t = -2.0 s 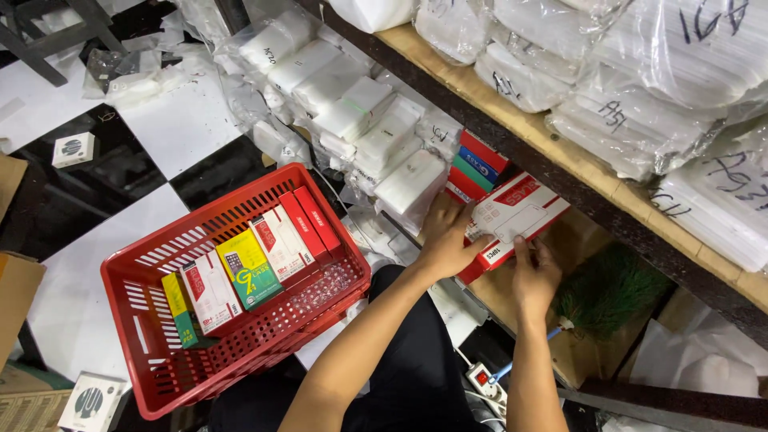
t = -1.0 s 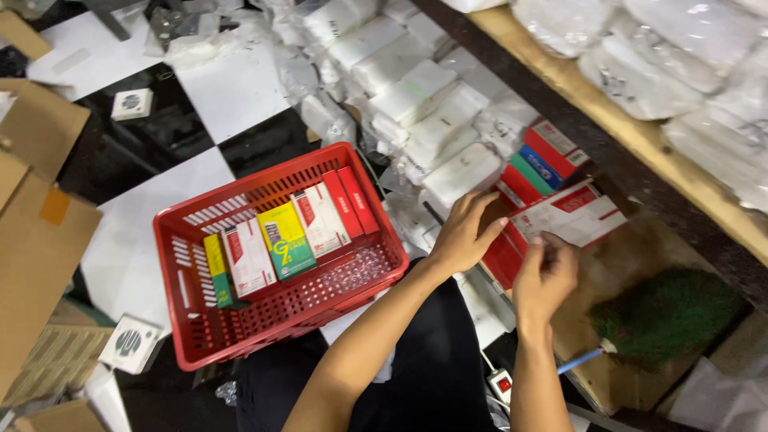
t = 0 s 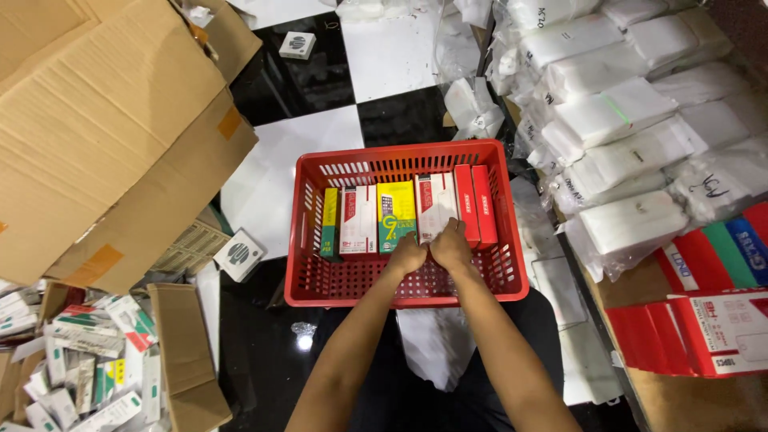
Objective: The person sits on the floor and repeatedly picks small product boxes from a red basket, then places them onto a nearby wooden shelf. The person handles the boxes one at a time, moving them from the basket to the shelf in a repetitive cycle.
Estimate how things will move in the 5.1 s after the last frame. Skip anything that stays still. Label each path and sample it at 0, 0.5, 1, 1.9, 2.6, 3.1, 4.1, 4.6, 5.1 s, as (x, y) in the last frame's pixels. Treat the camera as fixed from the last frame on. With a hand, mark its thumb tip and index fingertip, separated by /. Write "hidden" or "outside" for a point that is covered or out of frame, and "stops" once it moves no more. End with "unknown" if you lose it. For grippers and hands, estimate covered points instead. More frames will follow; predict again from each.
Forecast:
red and white screen protector box: (436, 204) (430, 201) (426, 195) (398, 180) (458, 175) (611, 201) outside outside outside
left hand: (428, 243)/(415, 234) (419, 237)/(409, 227) (422, 229)/(404, 224) (396, 220)/(387, 205) (434, 218)/(424, 193) (556, 238)/(556, 212) (764, 332)/(754, 307) outside/(753, 303) outside/(759, 306)
right hand: (436, 235)/(448, 219) (428, 229)/(446, 218) (427, 223)/(442, 220) (427, 214)/(428, 210) (468, 226)/(472, 218) (593, 276)/(603, 270) (757, 378)/outside (766, 377)/outside (733, 371)/outside

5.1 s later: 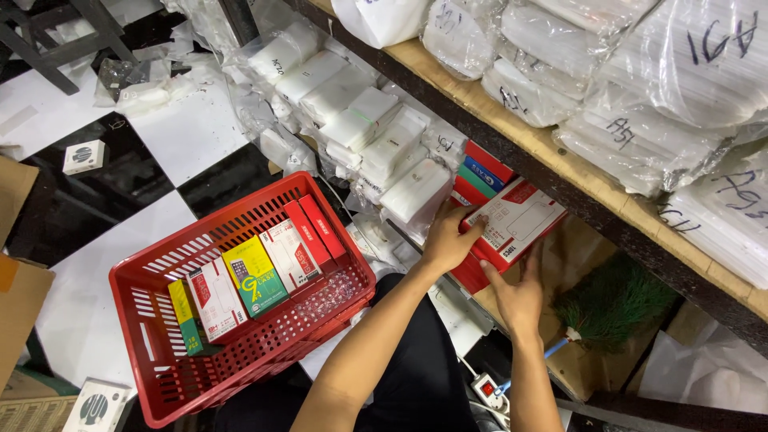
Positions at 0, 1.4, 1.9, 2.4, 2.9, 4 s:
red and white screen protector box: (516, 221) (543, 234) stops
red and white screen protector box: (306, 232) (306, 232) (288, 235) (241, 252) (232, 259) (237, 260)
left hand: (487, 220)/(479, 209) (243, 287)/(248, 281) (263, 295)/(263, 289) (250, 285)/(254, 286) (247, 292)/(222, 282) (247, 294)/(216, 281)
right hand: (480, 261)/(534, 243) (275, 279)/(288, 255) (297, 268)/(305, 247) (268, 264)/(277, 242) (264, 277)/(254, 254) (266, 278)/(257, 256)

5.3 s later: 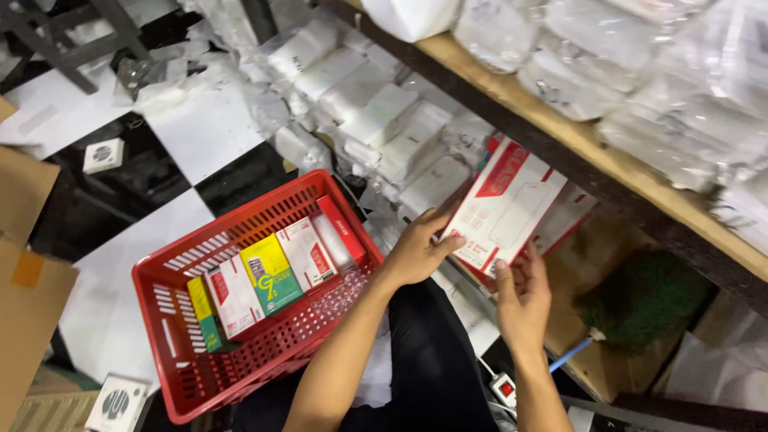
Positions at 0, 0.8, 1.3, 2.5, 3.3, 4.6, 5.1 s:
red and white screen protector box: (509, 259) (509, 259) (507, 263) (534, 231) (551, 219) hidden hidden
red and white screen protector box: (564, 218) (564, 218) (503, 256) (536, 239) (555, 228) hidden hidden
red and white screen protector box: (504, 204) (551, 229) (546, 231) (546, 217) (564, 203) hidden hidden
stack of red boxes: (482, 278) (482, 278) (497, 274) (526, 238) (540, 227) hidden hidden
left hand: (462, 242)/(463, 208) (530, 218)/(523, 203) (500, 275)/(489, 256) (514, 238)/(508, 216) (527, 222)/(516, 210) (614, 199)/(616, 198) (636, 156)/(639, 156)
right hand: (500, 265)/(526, 238) (566, 258)/(574, 249) (490, 297)/(540, 273) (522, 244)/(547, 240) (539, 230)/(557, 222) unknown

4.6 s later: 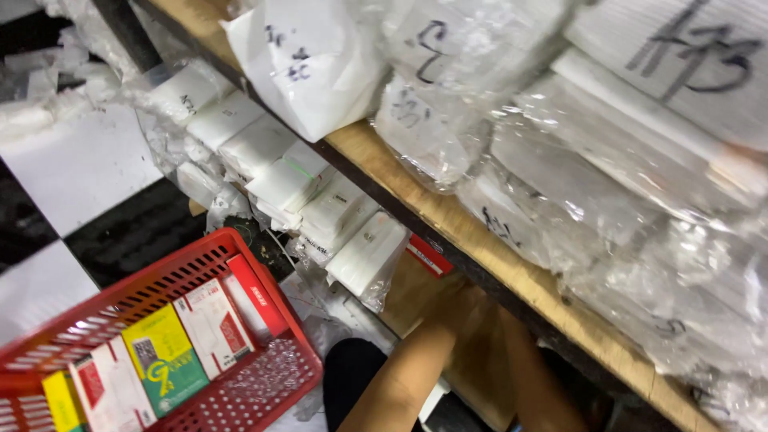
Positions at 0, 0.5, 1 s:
left hand: (553, 262)/(555, 259) (574, 223)/(576, 219) (470, 304)/(475, 291)

